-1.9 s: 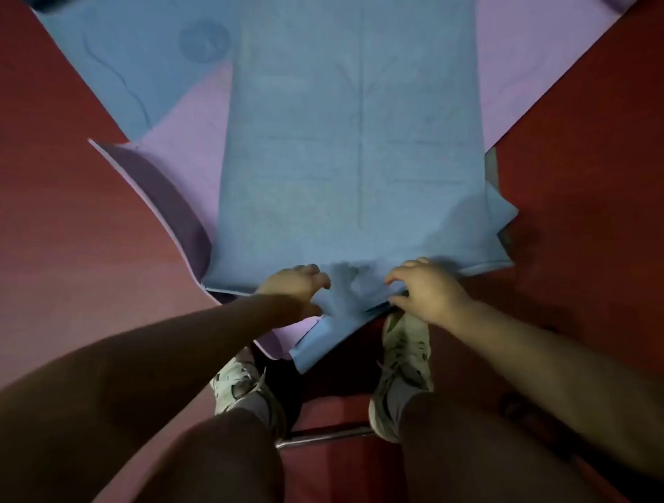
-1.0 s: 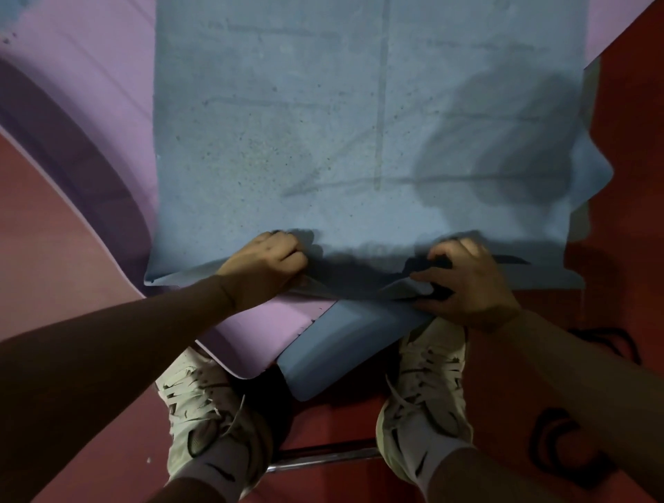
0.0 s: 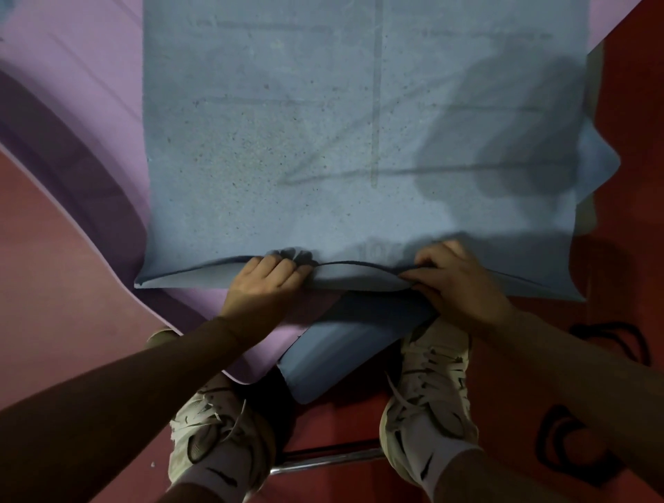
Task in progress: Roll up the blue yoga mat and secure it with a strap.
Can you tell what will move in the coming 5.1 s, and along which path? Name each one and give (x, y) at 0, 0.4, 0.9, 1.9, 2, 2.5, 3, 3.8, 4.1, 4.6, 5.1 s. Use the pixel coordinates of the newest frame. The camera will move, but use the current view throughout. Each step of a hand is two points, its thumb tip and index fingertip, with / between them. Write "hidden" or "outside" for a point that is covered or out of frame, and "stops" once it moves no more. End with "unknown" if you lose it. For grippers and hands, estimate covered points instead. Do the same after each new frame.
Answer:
blue yoga mat: (363, 150) (363, 148) (364, 153) (365, 139) (364, 141) (361, 137) (363, 128) (364, 113) (367, 110) (364, 104) (367, 91)
left hand: (291, 270)/(301, 263) (308, 256)/(300, 247) (299, 238)/(278, 248) (303, 258)/(276, 240) (297, 253)/(274, 238) (288, 247)/(277, 224) (289, 232)/(275, 220) (289, 215)/(274, 201) (290, 203)/(274, 196) (287, 218)/(271, 179) (279, 197)/(271, 170)
right hand: (414, 281)/(402, 273) (410, 275)/(417, 267) (417, 276)/(424, 259) (418, 259)/(420, 246) (418, 258)/(419, 245) (425, 261)/(425, 241) (423, 250)/(428, 233) (425, 216)/(422, 206) (423, 227)/(421, 205) (421, 207)/(413, 187) (419, 219)/(428, 179)

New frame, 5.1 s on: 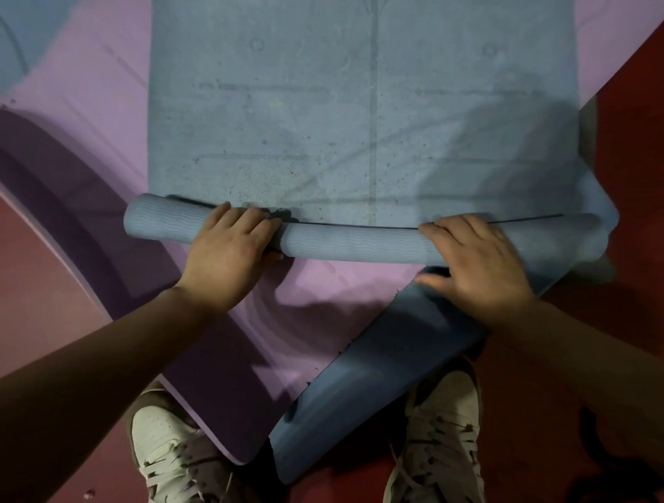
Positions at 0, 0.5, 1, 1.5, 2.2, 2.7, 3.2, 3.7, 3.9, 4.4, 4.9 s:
blue yoga mat: (363, 145) (365, 140) (364, 152) (363, 156) (365, 148) (365, 145) (367, 139) (363, 163) stops
left hand: (275, 249)/(267, 222) (298, 243)/(262, 206) (289, 279)/(255, 241) (290, 271)/(266, 243) (282, 269)/(266, 233) (282, 244)/(263, 226) (292, 240)/(264, 211) (283, 297)/(258, 264) (286, 296)/(265, 265) (286, 275)/(272, 249) (292, 269)/(270, 254)
right hand: (419, 272)/(427, 230) (412, 258)/(430, 215) (419, 288)/(432, 253) (416, 281)/(419, 250) (418, 254)/(423, 228) (416, 261)/(419, 222) (402, 254)/(420, 209) (405, 297)/(420, 265) (399, 297)/(407, 257) (402, 279)/(404, 244) (400, 256)/(403, 226)

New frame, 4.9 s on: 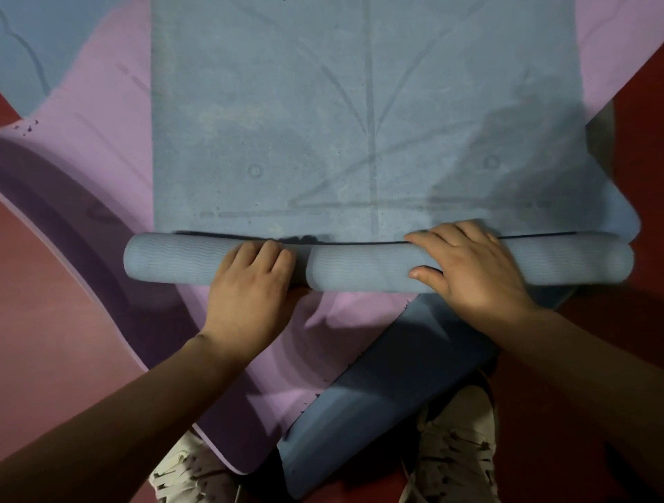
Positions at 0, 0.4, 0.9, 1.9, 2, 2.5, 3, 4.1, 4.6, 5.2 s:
blue yoga mat: (371, 171) (371, 163) (371, 152) (371, 147) (370, 159) (367, 172) (367, 165) (367, 147) (368, 152) (365, 169)
left hand: (301, 282)/(278, 266) (302, 270)/(283, 238) (296, 268)/(288, 236) (305, 264)/(286, 227) (305, 286)/(285, 240) (315, 301)/(292, 261) (313, 280)/(289, 246) (311, 267)/(287, 214) (305, 278)/(285, 225) (310, 311)/(280, 268)
right hand: (410, 268)/(413, 237) (411, 284)/(414, 237) (413, 262)/(409, 228) (409, 274)/(411, 223) (410, 293)/(410, 243) (398, 314)/(409, 252) (401, 291)/(404, 236) (398, 291)/(410, 209) (414, 287)/(420, 236) (400, 313)/(405, 253)

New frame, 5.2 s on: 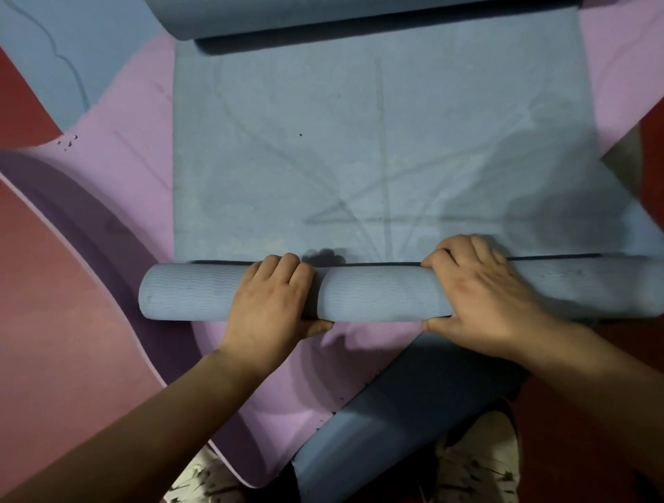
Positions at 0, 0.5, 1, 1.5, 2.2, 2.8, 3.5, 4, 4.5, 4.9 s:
blue yoga mat: (388, 187) (388, 180) (388, 174) (389, 170) (389, 163) (388, 166) (385, 187) (383, 180) (383, 170) (382, 163)
left hand: (329, 325)/(301, 281) (329, 302)/(300, 266) (323, 275)/(305, 251) (319, 283)/(305, 241) (320, 278)/(302, 218) (316, 288)/(301, 235) (325, 305)/(305, 264) (315, 276)/(300, 248) (314, 274)/(297, 233) (315, 281)/(297, 216)
right hand: (420, 331)/(426, 270) (424, 310)/(422, 258) (423, 276)/(420, 234) (426, 261)/(429, 232) (430, 258)/(438, 217) (441, 290)/(442, 231) (442, 306)/(433, 245) (440, 276)/(431, 230) (437, 246)/(437, 218) (434, 268)/(435, 204)

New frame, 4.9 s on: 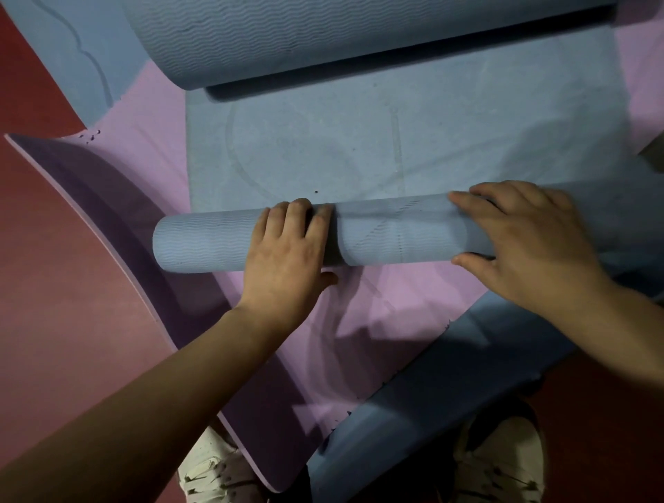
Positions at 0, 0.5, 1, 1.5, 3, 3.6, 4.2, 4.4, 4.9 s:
blue yoga mat: (405, 156) (404, 166) (403, 176) (403, 167) (393, 184) (395, 166) (396, 161) (394, 163) (393, 187)
left hand: (333, 278)/(315, 210) (329, 292)/(315, 235) (341, 293)/(314, 246) (326, 270)/(307, 232) (332, 293)/(308, 237) (322, 264)/(304, 217) (315, 275)/(300, 203) (314, 272)/(294, 203) (327, 283)/(303, 224)
right hand: (457, 266)/(459, 198) (465, 285)/(465, 219) (458, 287)/(462, 231) (462, 254)/(469, 215) (462, 292)/(448, 222) (459, 254)/(448, 210) (445, 271)/(445, 194) (448, 269)/(444, 195) (456, 282)/(454, 208)

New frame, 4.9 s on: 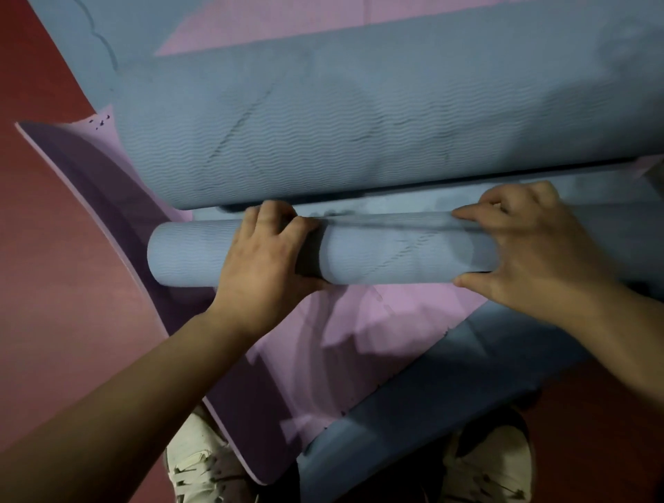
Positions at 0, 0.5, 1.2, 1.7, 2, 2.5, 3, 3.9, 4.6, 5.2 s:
blue yoga mat: (403, 192) (404, 178) (400, 174) (399, 185) (400, 170) (398, 170) (399, 181) (394, 180) (394, 167) (396, 175)
left hand: (330, 282)/(310, 222) (321, 251)/(308, 200) (310, 269)/(304, 196) (318, 286)/(303, 215) (319, 292)/(296, 218) (308, 276)/(299, 220) (314, 294)/(298, 207) (321, 294)/(312, 192) (313, 261)/(305, 209) (323, 275)/(308, 204)
right hand: (458, 290)/(460, 217) (459, 251)/(466, 196) (449, 269)/(464, 194) (445, 295)/(445, 226) (443, 291)/(445, 224) (446, 271)/(451, 217) (443, 271)/(455, 205) (456, 291)/(446, 208) (458, 258)/(459, 203) (455, 281)/(460, 205)

